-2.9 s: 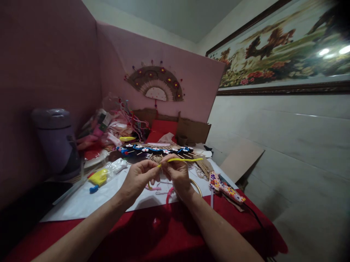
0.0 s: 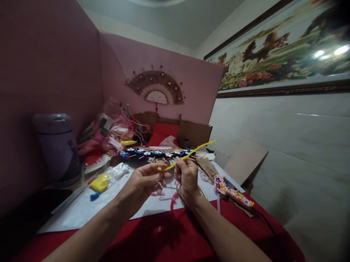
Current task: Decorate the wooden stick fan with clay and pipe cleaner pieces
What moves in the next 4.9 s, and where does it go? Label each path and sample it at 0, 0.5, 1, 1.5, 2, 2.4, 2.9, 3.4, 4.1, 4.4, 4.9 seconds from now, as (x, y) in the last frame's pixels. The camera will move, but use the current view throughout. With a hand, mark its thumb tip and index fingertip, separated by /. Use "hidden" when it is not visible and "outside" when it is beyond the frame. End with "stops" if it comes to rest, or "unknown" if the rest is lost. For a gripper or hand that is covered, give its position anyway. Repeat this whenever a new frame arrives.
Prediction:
yellow pipe cleaner: (186, 156) (190, 156) (192, 157) (186, 152) (187, 149) (173, 129) (172, 138) (177, 142) (181, 140) (183, 146) (177, 138)
left hand: (165, 174)/(167, 166) (163, 168)/(164, 170) (159, 164)/(160, 166) (161, 167)/(161, 171) (155, 165)/(152, 166) (156, 162)/(154, 162) (160, 169)/(156, 172) (163, 171)/(158, 175) (160, 172)/(162, 174) (162, 169)/(161, 178) (162, 170)/(162, 176)
right hand: (177, 156)/(181, 165) (178, 157)/(182, 165) (162, 167)/(166, 173) (165, 163)/(167, 168) (156, 165)/(158, 170) (154, 160)/(161, 165) (158, 166)/(159, 171) (160, 166)/(159, 171) (159, 165)/(159, 169) stops

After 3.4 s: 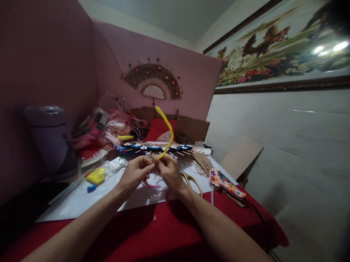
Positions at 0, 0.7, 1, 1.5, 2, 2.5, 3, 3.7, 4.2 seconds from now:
yellow pipe cleaner: (172, 136) (176, 134) (177, 140) (172, 132) (176, 144) (176, 147) (169, 143) (184, 147) (174, 159)
left hand: (158, 164)/(153, 168) (155, 165)/(157, 167) (157, 162)/(156, 171) (156, 162)/(157, 168) (153, 164)/(152, 170) (149, 163)/(151, 169) (154, 164)/(155, 169) (156, 164)/(154, 173) (152, 160)/(150, 170)

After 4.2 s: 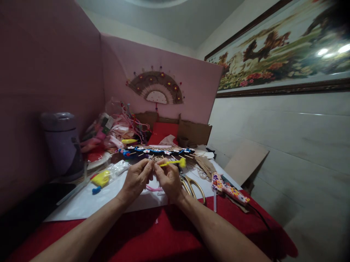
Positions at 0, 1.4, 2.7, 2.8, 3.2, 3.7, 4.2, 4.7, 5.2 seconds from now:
yellow pipe cleaner: (176, 162) (154, 205) (171, 201) (171, 201) (174, 197) (184, 190) (170, 194) (177, 191) (181, 188)
left hand: (155, 163)/(153, 173) (156, 164)/(155, 172) (155, 164)/(154, 171) (155, 165)/(156, 170) (157, 164)/(156, 166) (157, 165)/(155, 170) (157, 165)/(155, 169) (159, 167)/(156, 172) (156, 162)/(153, 170)

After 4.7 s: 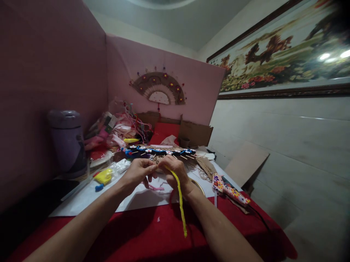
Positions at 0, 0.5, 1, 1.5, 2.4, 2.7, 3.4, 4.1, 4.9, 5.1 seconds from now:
yellow pipe cleaner: (179, 190) (183, 187) (170, 194) (186, 183) (172, 193) (172, 188) (173, 185) (174, 193) (175, 188) (175, 188)
left hand: (162, 166)/(158, 171) (159, 161)/(156, 168) (157, 162)/(156, 168) (159, 165)/(160, 168) (157, 163)/(156, 166) (157, 160)/(156, 167) (157, 161)/(155, 165) (157, 161)/(153, 165) (158, 162)/(154, 165) (160, 167)/(154, 168)

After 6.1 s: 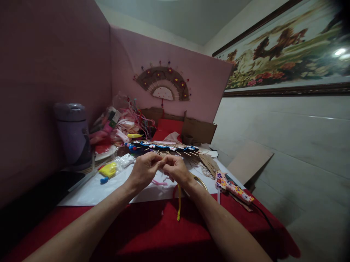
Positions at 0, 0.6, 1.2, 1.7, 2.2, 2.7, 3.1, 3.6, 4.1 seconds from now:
left hand: (164, 162)/(166, 163) (160, 161)/(162, 163) (165, 167)/(162, 170) (163, 157)/(158, 162) (164, 157)/(159, 159) (164, 157)/(160, 160) (163, 157)/(158, 160) (159, 160)/(157, 162) (157, 164)/(157, 166)
right hand: (160, 165)/(164, 168) (159, 163)/(161, 167) (165, 158)/(165, 162) (163, 159)/(161, 160) (163, 159)/(162, 160) (164, 158)/(162, 161) (165, 159)/(161, 160) (164, 160)/(162, 162) (164, 161)/(162, 163)

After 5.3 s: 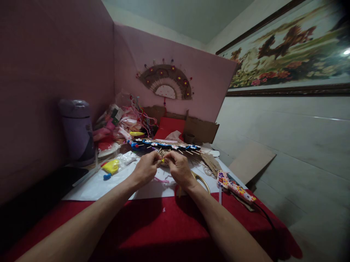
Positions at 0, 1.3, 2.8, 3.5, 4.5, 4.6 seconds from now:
yellow pipe cleaner: (180, 189) (161, 160) hidden (160, 158) stops
left hand: (162, 161)/(160, 163) (166, 161)/(160, 161) (165, 154)/(161, 157) (164, 150)/(161, 156) (164, 156)/(163, 154) (165, 157)/(163, 155)
right hand: (166, 159)/(163, 161) (165, 162)/(159, 163) (162, 164)/(156, 163) (165, 160)/(163, 164) stops

